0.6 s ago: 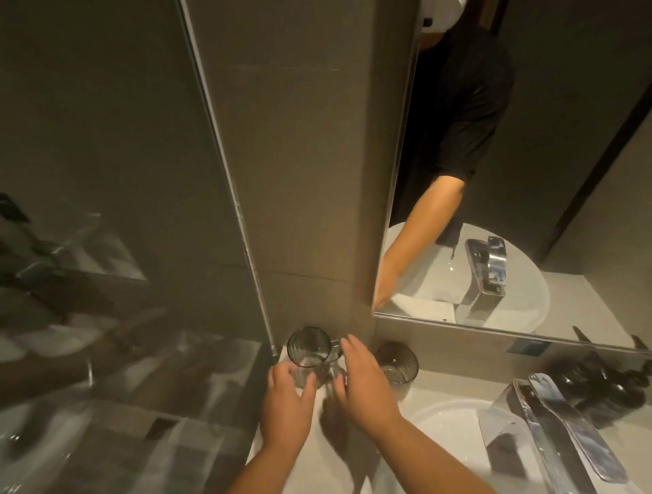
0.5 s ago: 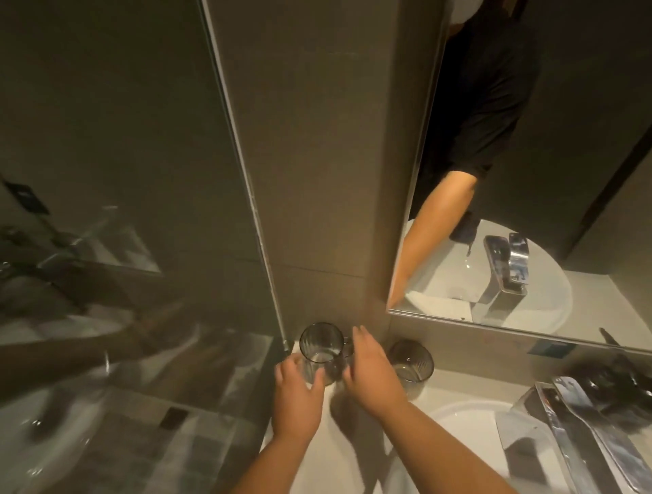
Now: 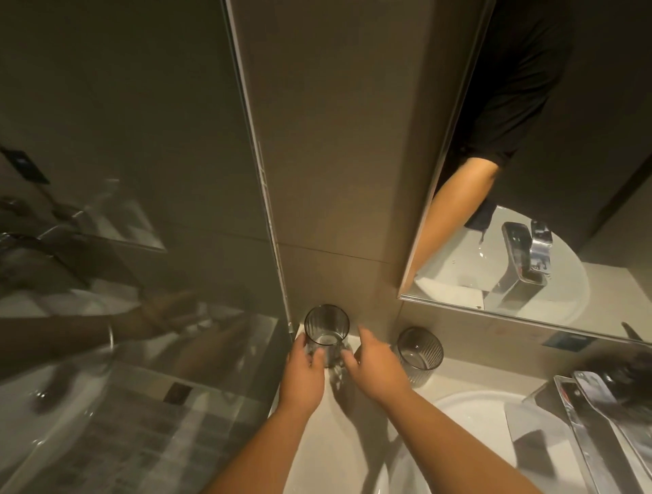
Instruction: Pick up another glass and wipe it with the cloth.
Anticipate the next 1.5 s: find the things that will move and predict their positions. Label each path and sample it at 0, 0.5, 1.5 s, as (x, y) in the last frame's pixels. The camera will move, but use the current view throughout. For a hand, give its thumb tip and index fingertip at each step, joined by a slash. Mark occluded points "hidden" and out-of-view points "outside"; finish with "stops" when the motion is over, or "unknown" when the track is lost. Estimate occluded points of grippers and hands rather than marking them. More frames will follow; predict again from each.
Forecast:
smoky glass mug with handle: (327, 332) (341, 335) (358, 340)
left hand: (319, 352)/(308, 334) (331, 335)/(328, 319) (339, 334)/(341, 322)
right hand: (344, 348)/(357, 321) (345, 348)/(357, 329) (356, 353)/(383, 336)

